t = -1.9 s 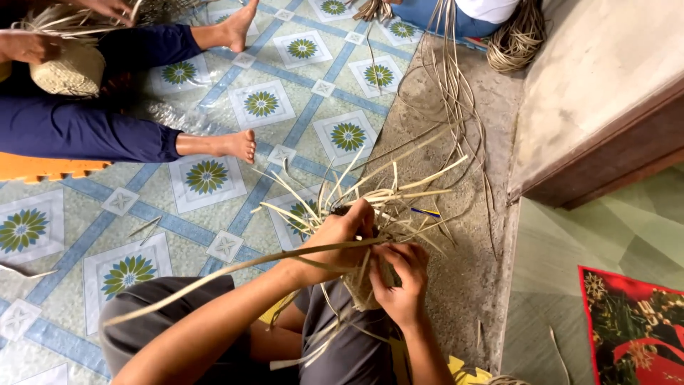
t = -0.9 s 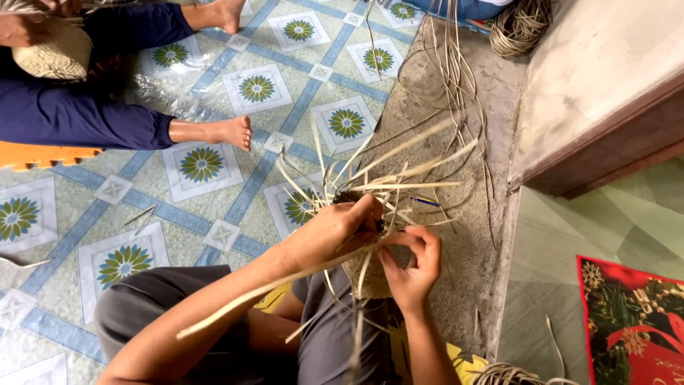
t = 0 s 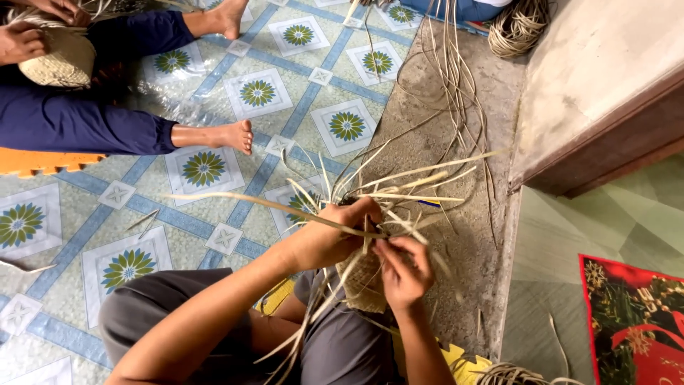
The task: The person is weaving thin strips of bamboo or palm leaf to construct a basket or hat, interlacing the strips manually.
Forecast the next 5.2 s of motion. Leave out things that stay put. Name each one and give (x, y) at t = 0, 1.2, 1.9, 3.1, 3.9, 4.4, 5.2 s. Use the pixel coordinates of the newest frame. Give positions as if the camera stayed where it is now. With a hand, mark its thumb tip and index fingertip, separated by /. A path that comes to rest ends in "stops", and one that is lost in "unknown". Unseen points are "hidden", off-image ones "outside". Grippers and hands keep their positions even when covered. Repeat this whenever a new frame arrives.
left hand: (364, 236)/(378, 220) (368, 241)/(378, 234) (366, 237)/(377, 226) (375, 239)/(365, 233) (366, 226)/(369, 220) (369, 235)/(380, 224) (374, 226)/(384, 215)
right hand: (381, 242)/(380, 241) (380, 247)/(385, 240) (381, 233)/(382, 233) (435, 147)/(472, 114) (393, 238)/(389, 233) (386, 241)/(386, 231) (384, 236)/(393, 227)

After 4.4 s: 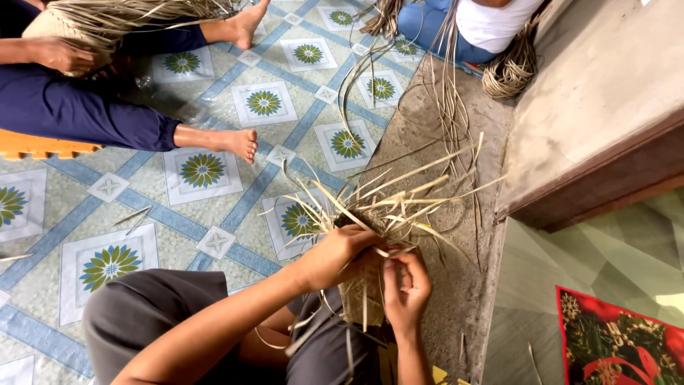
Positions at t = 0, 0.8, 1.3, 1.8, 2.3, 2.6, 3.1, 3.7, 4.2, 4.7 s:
left hand: (371, 257)/(382, 247) (377, 249)/(387, 239) (378, 254)/(392, 234) (377, 245)/(386, 230) (375, 257)/(382, 254) (374, 263)/(377, 260) (375, 264)/(379, 255) (376, 257)/(377, 255) (372, 261)/(374, 262) (369, 264)/(381, 264)

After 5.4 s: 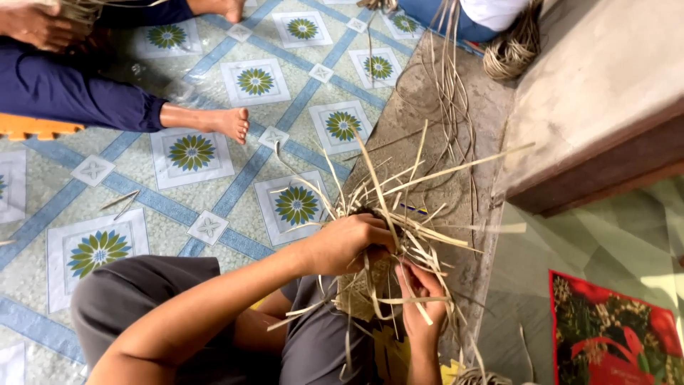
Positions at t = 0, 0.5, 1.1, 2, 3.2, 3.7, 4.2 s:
left hand: (377, 256)/(387, 254) (376, 262)/(381, 259) (375, 262)/(383, 260) (380, 259)/(381, 257) (389, 269)/(388, 261) (392, 260)/(391, 256) (400, 260)/(397, 253)
right hand: (399, 273)/(403, 261) (376, 278)/(384, 270) (386, 265)/(390, 260) (410, 269)/(416, 260) (394, 270)/(405, 260) (406, 278)/(410, 258) (402, 258)/(402, 236)

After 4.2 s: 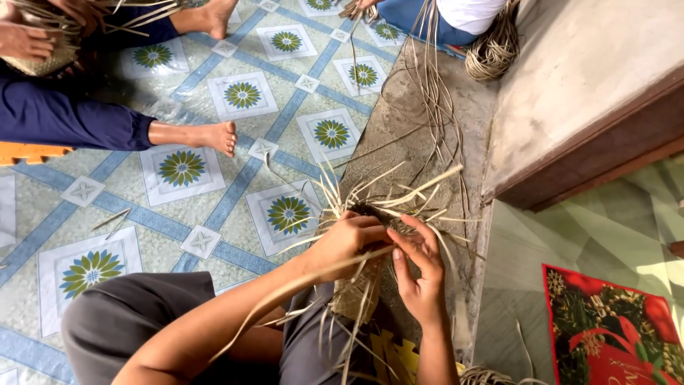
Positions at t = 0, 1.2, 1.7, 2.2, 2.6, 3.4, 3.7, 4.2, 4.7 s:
left hand: (390, 254)/(388, 248) (383, 245)/(384, 240) (383, 246)/(381, 239) (380, 242)/(378, 238) (380, 245)/(377, 240) (375, 251)/(378, 241) (384, 255)/(386, 241) (374, 248)/(379, 237) (368, 252)/(378, 237)
right hand: (392, 252)/(389, 231) (391, 248)/(393, 240) (388, 245)/(390, 236) (385, 249)/(386, 248) (373, 263)/(372, 255) (385, 256)/(391, 250) (385, 246)/(395, 240) (372, 270)/(373, 265) (379, 258)/(385, 252)

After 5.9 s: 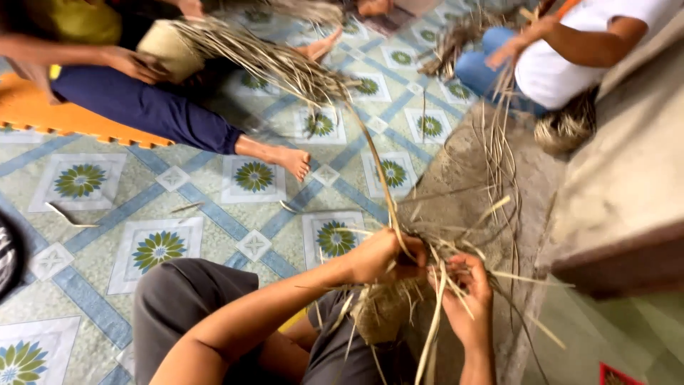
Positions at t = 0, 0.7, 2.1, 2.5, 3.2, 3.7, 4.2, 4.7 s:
partly woven palm-leaf basket: (385, 291) (389, 291) (392, 284) (398, 300) stops
left hand: (412, 274)/(420, 269) (416, 270)/(419, 262) (404, 264)/(418, 260) (413, 258)/(426, 263) (410, 272)/(420, 272) (411, 273)/(418, 267) (423, 281)/(426, 268) (414, 277)/(418, 269)
right hand: (430, 282)/(450, 260) (424, 275)/(446, 261) outside/(345, 378) (423, 283)/(429, 271) (421, 282)/(428, 273) (425, 280)/(432, 270) (429, 276)/(438, 271) (422, 271)/(428, 266)

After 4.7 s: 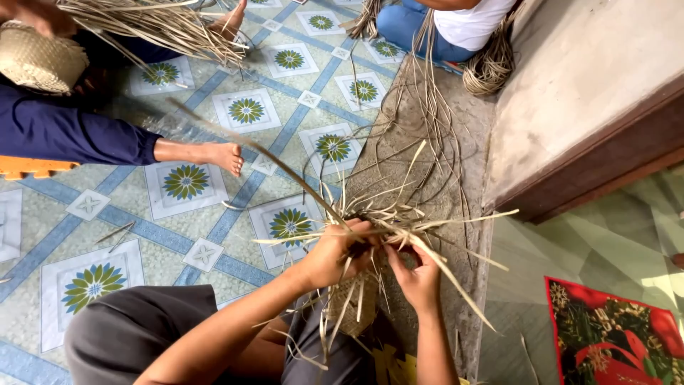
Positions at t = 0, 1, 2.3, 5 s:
partly woven palm-leaf basket: (356, 280) (354, 281) (354, 284) (364, 251)
left hand: (373, 256)/(375, 247) (360, 251)/(367, 247) (364, 261)/(377, 254) (374, 260)/(385, 252)
right hand: (381, 247)/(386, 241) (370, 267)/(376, 249) (397, 265)/(397, 262) unknown

